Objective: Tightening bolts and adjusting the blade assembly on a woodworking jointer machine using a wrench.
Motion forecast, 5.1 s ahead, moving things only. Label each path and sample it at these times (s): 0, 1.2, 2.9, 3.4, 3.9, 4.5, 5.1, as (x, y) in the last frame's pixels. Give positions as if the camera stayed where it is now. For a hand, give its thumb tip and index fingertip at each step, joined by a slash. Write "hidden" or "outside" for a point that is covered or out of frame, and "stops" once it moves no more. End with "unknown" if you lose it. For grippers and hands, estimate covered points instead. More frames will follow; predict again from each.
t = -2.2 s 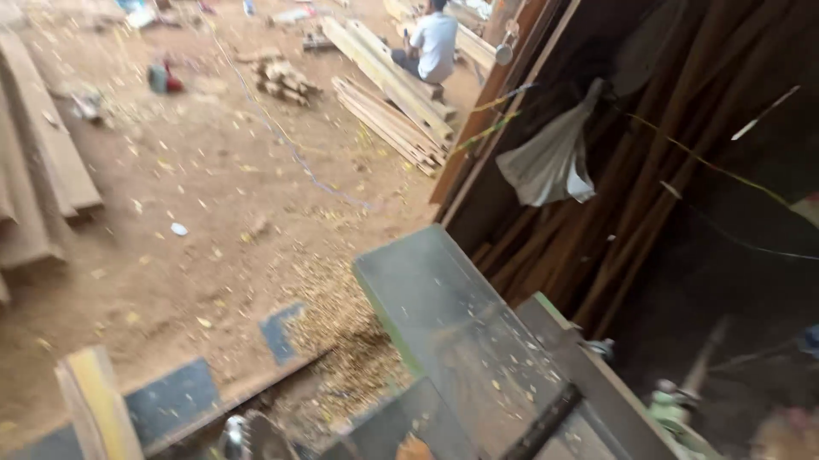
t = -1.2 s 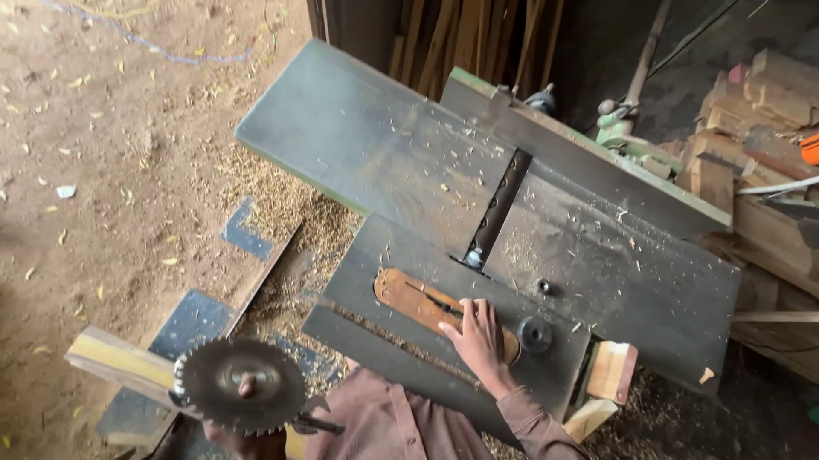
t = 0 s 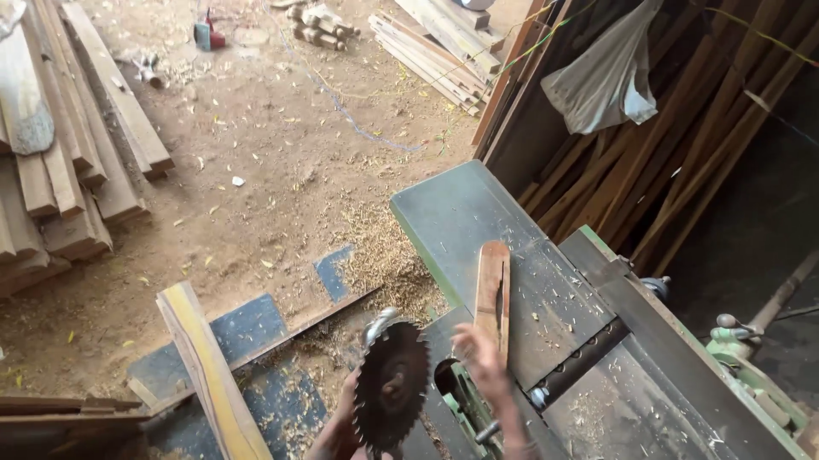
circular saw blade: (390, 387) (432, 373) (440, 356) stops
L-shaped socket wrench: (380, 326) (383, 368) hidden hidden hidden (596, 372) (596, 377)
left hand: (367, 354)/(395, 356) (377, 375)/(387, 396) (380, 413)/(383, 398) (378, 411)/(383, 392) (425, 428)/(423, 422) (450, 428)/(438, 422) (458, 433)/(446, 426)
right hand: (458, 348)/(454, 328) (451, 370)/(445, 367) unknown

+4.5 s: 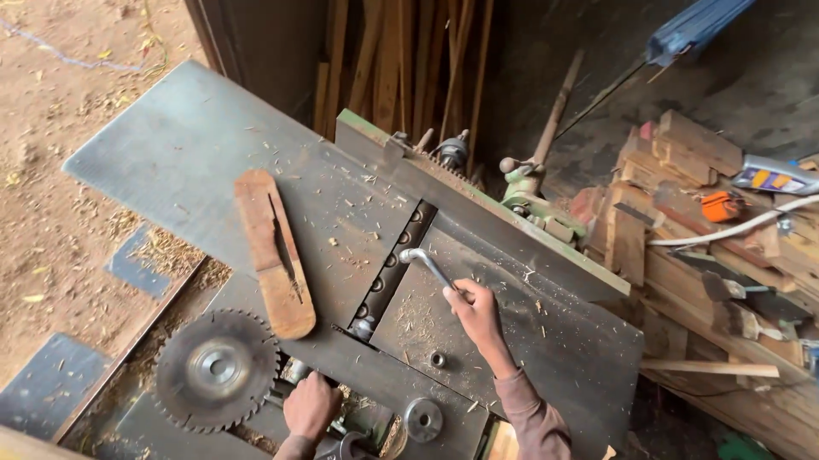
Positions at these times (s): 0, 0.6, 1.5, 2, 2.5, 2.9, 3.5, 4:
open-ended steel wrench: (335, 450) (335, 450) (347, 443) (315, 436) (312, 454) stops
L-shaped socket wrench: (435, 270) (439, 273) (455, 285) stops
round metal flange washer: (424, 418) (424, 418) (424, 418) (421, 396) (384, 440) outside (394, 436) (346, 416)
round metal flange washer: hidden hidden hidden hidden (382, 434) outside (292, 441) (304, 420)
steel hex nut: (438, 360) (438, 360) (438, 360) (440, 413) (427, 431) (415, 449) outside hidden
left hand: (333, 386)/(321, 385) (339, 388)/(326, 388) (335, 452)/(336, 432) (295, 457)/(297, 445) outside/(341, 441) outside/(348, 459) (293, 443)/(306, 440) (301, 425)/(308, 411)
right hand: (448, 290)/(449, 293) (451, 287)/(454, 278) (430, 370)/(450, 350) (456, 390)/(458, 390) (372, 449)/(393, 415) outside/(353, 456) (413, 442)/(405, 440) (358, 408)/(359, 393)

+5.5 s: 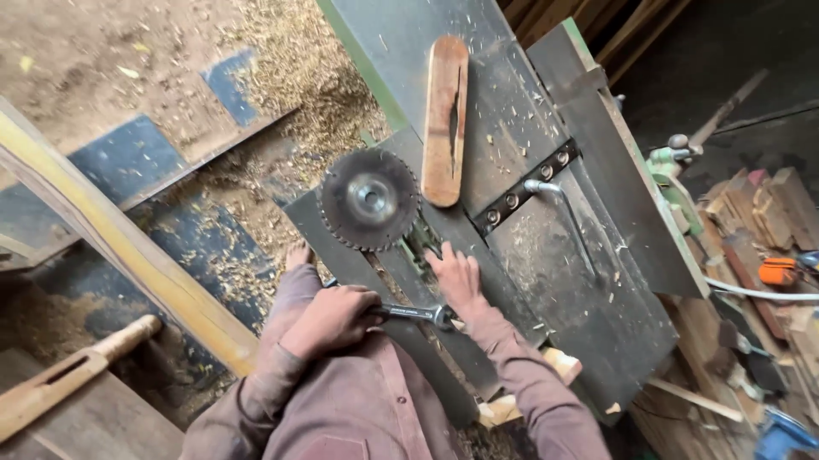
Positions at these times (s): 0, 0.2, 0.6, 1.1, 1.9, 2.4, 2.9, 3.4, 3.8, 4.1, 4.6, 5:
circular saw blade: (370, 198) (370, 198) (370, 198) (372, 204) (441, 281) (449, 284) (416, 281) (421, 284) (432, 274) (433, 276) (430, 264) (430, 262)
round metal flange washer: hidden hidden (410, 284) (500, 287) (502, 301) (502, 301) (502, 301) (502, 301) (502, 301) (502, 301) (502, 301) (494, 293)
left hand: (377, 319)/(370, 308) (378, 316)/(374, 305) (401, 279)/(402, 265) (354, 171)/(345, 168) (432, 257)/(437, 249) (439, 270)/(439, 255) (401, 264)/(404, 260) (407, 261)/(409, 254) (410, 249)/(417, 243) (411, 243)/(422, 234) (409, 243)/(414, 229) (430, 329)/(437, 324)
right hand: (437, 259)/(428, 247) (443, 258)/(429, 245) (419, 286)/(418, 286) (510, 294)/(502, 311) (460, 302)/(467, 299) (468, 302)/(470, 302) (428, 302)/(437, 304) (436, 298)/(447, 305) (445, 293)/(453, 296) (446, 291)/(456, 299) (449, 289)/(463, 284) (477, 300)/(510, 274)

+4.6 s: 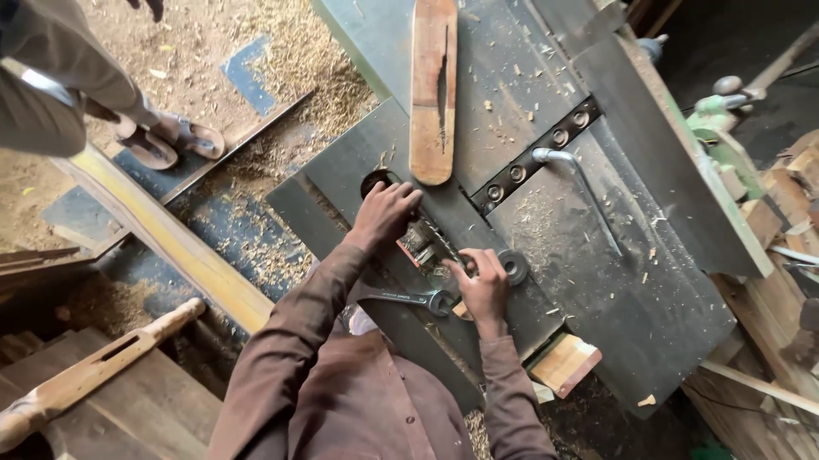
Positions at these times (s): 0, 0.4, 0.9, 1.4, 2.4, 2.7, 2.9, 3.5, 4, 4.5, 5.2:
round metal flange washer: (512, 267) (502, 264) (478, 308) (288, 308) (432, 249) (434, 238) (438, 236) (449, 243) (438, 231) stops
steel hex nut: hidden hidden (500, 332) hidden hidden hidden hidden hidden (482, 267) (417, 306) (408, 298)
left hand: (411, 214)/(415, 199) (425, 302)/(432, 297) (443, 314)/(454, 319) (276, 314)/(286, 290) (399, 237)/(406, 240) (418, 223)/(414, 222) (430, 229)/(409, 212) (431, 228)/(422, 213) (344, 251)/(344, 248) (359, 308)/(365, 304) (402, 298)/(410, 287)
right hand: (451, 260)/(466, 255) (486, 272)/(522, 243) (472, 324)/(487, 288) (535, 260)/(526, 261) (533, 220)/(530, 232) (533, 226)/(529, 237) (537, 227)/(534, 239) (539, 227)/(536, 239) (488, 269)/(484, 250) (414, 327)/(426, 295) (416, 307)/(429, 298)

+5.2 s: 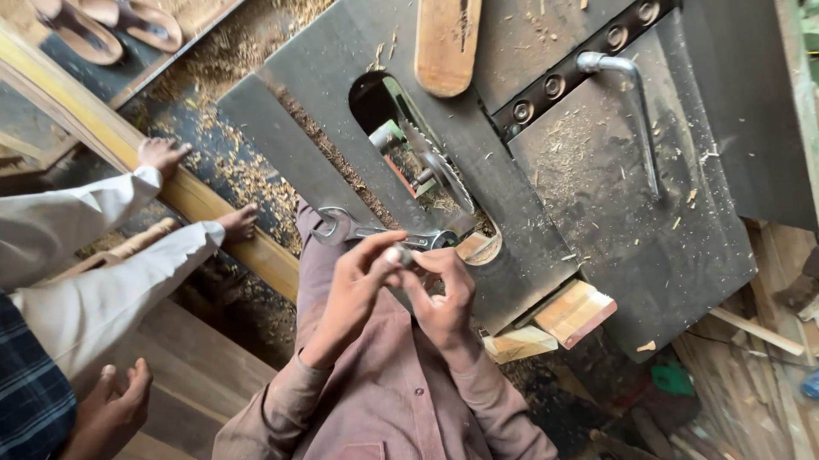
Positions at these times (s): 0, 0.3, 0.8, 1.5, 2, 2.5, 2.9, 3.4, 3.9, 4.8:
steel hex nut: (399, 257) (237, 234) (413, 194) (389, 147) (387, 140) (407, 166) (404, 157) (406, 158) (412, 152) (405, 176)
left hand: (391, 255)/(401, 240) (230, 228)/(244, 216) (371, 195)/(380, 197) (377, 140)/(383, 147) (354, 120)/(372, 131) (346, 172)/(364, 174) (347, 145)/(369, 146) (342, 137)/(370, 133) (357, 130)/(384, 131) (371, 156)/(386, 155)
right hand: (408, 266)/(425, 257) (529, 186)/(530, 198) (512, 157)/(518, 177) (516, 158)/(524, 181) (516, 160)/(524, 182) (524, 157)/(532, 180) (399, 218)/(406, 220) (391, 165)/(413, 163) (345, 167)/(367, 141) (363, 191)/(380, 170)

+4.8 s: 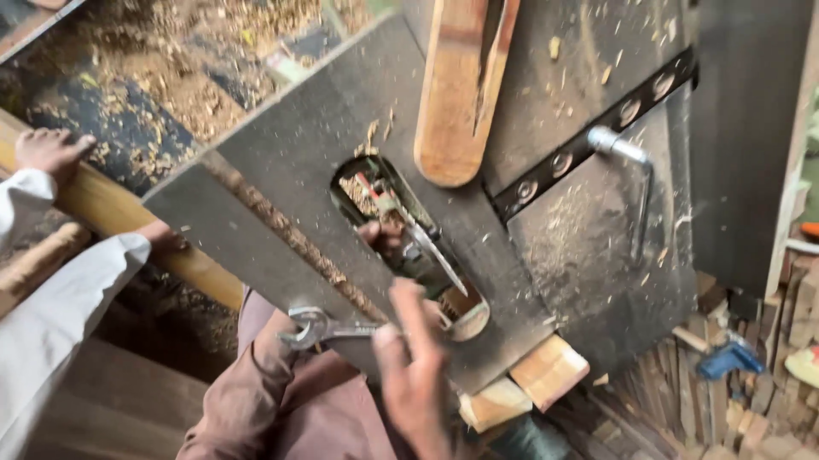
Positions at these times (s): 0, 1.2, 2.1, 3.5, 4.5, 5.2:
open-ended steel wrench: (356, 330) (371, 338) (374, 334) (372, 331) (482, 337) (484, 303)
steel hex nut: (411, 253) (421, 256) (425, 251) (424, 247) (428, 277) hidden
left hand: (376, 235)/(391, 228) (417, 247)/(423, 275) (413, 268)/(421, 242) (409, 255)/(414, 235) (468, 376)/(479, 356) (458, 354)/(483, 325)
right hand: (388, 330)/(404, 288) (416, 345)/(427, 329) (417, 344)/(429, 325) (417, 344)/(435, 326) (521, 382)/(526, 371) (512, 346)/(514, 332)

